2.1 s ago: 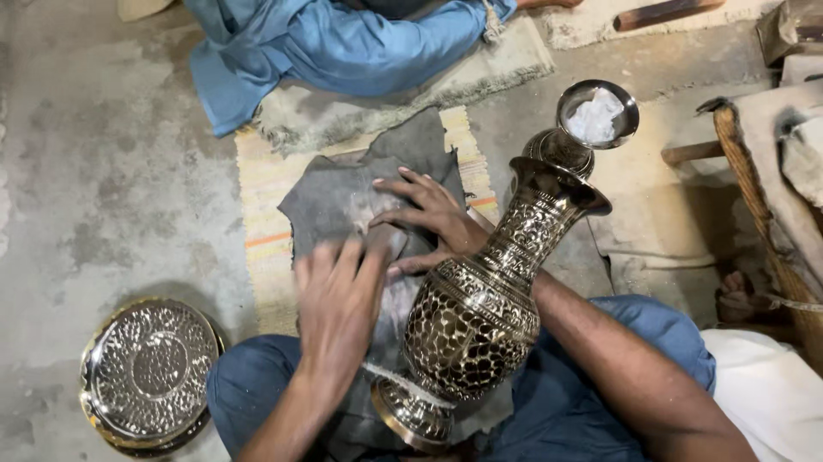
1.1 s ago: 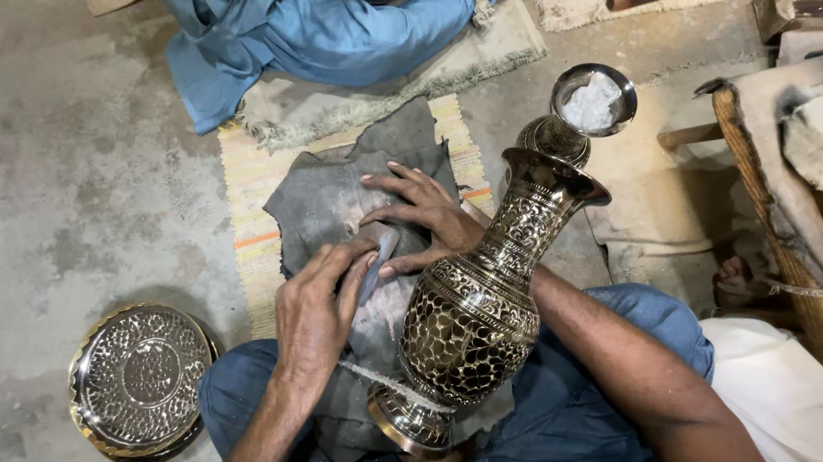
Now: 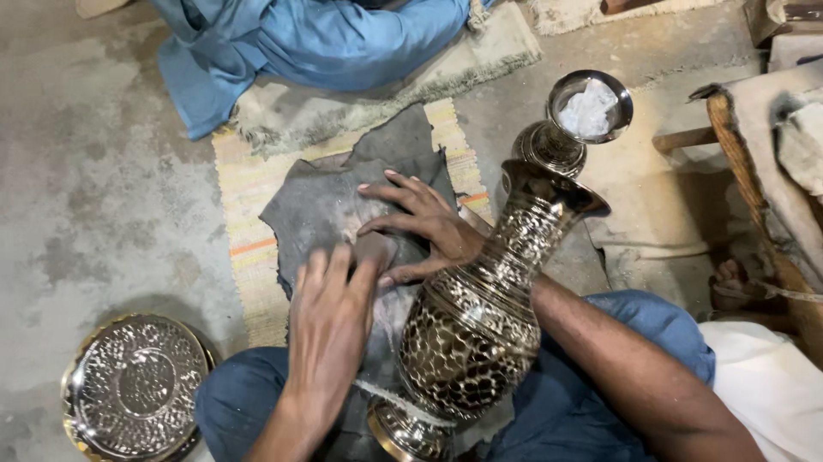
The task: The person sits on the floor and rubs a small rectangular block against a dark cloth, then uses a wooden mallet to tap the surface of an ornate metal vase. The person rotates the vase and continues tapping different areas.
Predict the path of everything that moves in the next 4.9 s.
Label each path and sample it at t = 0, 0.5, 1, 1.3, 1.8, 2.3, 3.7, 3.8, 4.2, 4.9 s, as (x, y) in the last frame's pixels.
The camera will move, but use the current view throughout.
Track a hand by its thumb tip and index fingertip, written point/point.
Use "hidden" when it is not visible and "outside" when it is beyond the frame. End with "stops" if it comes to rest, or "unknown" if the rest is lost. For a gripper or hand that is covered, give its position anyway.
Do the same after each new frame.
left hand: (357, 297)/(365, 256) (352, 310)/(360, 272) (356, 299)/(375, 257) (353, 308)/(361, 274) (364, 288)/(376, 253) (351, 298)/(370, 256) (359, 283)/(371, 252) (349, 285)/(366, 250) (352, 290)/(362, 259) (365, 280)/(375, 247)

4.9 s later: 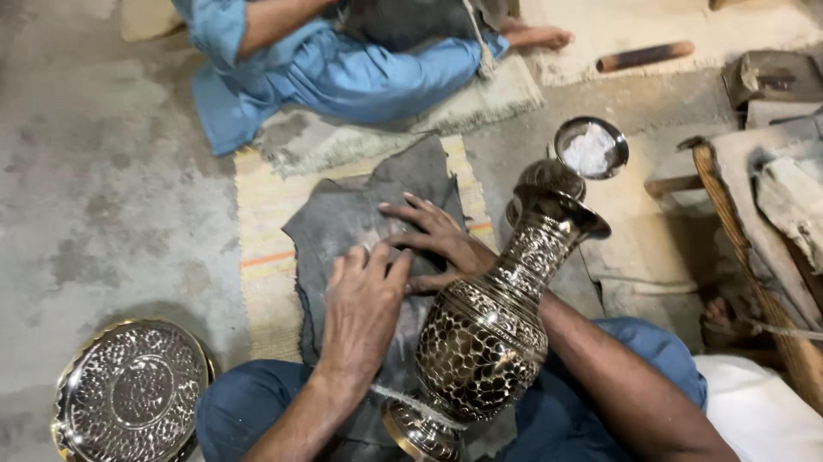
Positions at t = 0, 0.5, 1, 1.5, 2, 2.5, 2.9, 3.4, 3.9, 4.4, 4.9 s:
left hand: (379, 294)/(391, 264) (371, 308)/(388, 273) (357, 320)/(380, 279) (366, 307)/(387, 273) (359, 309)/(382, 277) (360, 315)/(376, 286) (368, 323)/(382, 285) (370, 303)/(385, 270) (375, 301)/(385, 274) (363, 304)/(380, 268) (361, 326)/(373, 292)

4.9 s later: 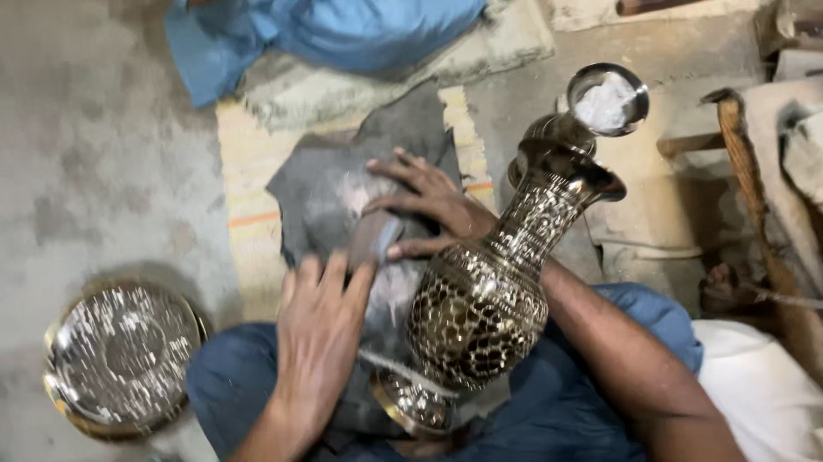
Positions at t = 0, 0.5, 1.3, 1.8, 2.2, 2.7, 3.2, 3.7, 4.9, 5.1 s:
left hand: (354, 293)/(366, 258) (394, 210)/(392, 195) (403, 208)/(396, 196) (402, 210)/(396, 197) (402, 209)/(398, 198) (407, 209)/(398, 198) (406, 213)/(397, 199) (401, 209)/(395, 195) stops
right hand: (392, 260)/(370, 209) (416, 196)/(405, 159) (416, 191)/(404, 187) stops

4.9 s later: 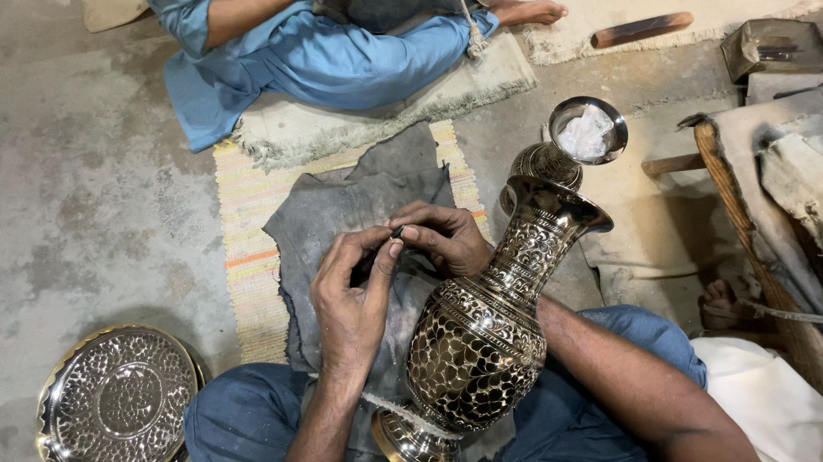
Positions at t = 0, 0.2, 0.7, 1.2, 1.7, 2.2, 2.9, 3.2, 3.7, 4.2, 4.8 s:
small dark metal engraving chisel: (390, 239) (390, 239) (390, 239) (390, 239) (391, 239) (391, 238) (368, 270) hidden hidden hidden hidden
left hand: (395, 248)/(389, 236) (395, 246)/(389, 236) (395, 247)/(388, 235) (395, 247)/(389, 236) (396, 247)/(390, 235) (396, 248)/(389, 235) (371, 277)/(370, 257) (365, 288)/(369, 262) (365, 299)/(375, 264) (364, 302)/(376, 266) (351, 300)/(378, 262)
right hand: (409, 232)/(396, 226) (410, 232)/(396, 227) (407, 230)/(398, 226) (410, 230)/(401, 228) (411, 231)/(402, 229) (411, 231)/(401, 228) (405, 243)/(393, 221) (385, 298)/(365, 245) stops

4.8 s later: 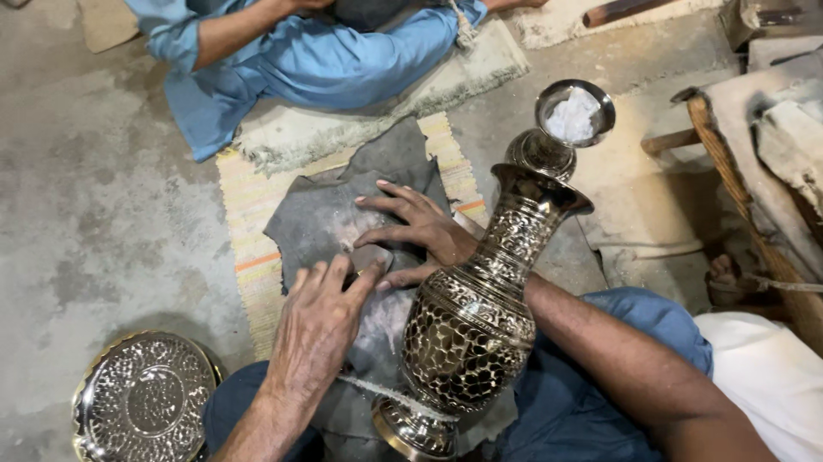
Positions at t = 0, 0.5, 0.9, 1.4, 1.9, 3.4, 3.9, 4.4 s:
left hand: (350, 296)/(373, 258) (359, 294)/(368, 271) (330, 349)/(355, 295) (333, 342)/(359, 298) (332, 341)/(352, 304) (342, 321)/(355, 287) (344, 307)/(360, 269) (356, 295)/(368, 264)

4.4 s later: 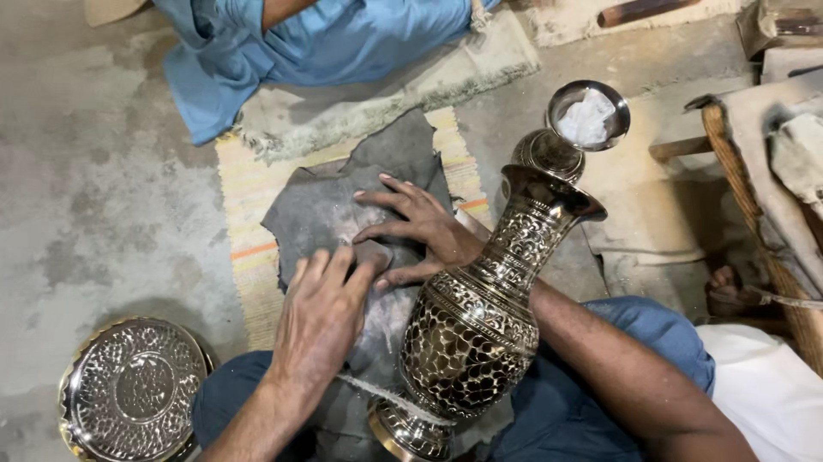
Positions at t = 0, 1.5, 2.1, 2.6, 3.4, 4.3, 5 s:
small dark metal engraving chisel: hidden hidden (341, 310) (389, 232) (386, 233) (383, 232) hidden
left hand: (356, 292)/(370, 261) (342, 313)/(369, 262) (344, 313)/(346, 292) (383, 236)/(384, 226) (378, 238)/(381, 230) (378, 241)/(377, 231) (353, 299)/(360, 266)
right hand: (383, 295)/(360, 243) (382, 294)/(359, 243) (383, 294)/(358, 237) (405, 239)/(394, 220) (403, 235)/(394, 226) (401, 232)/(392, 223) (385, 292)/(366, 234)

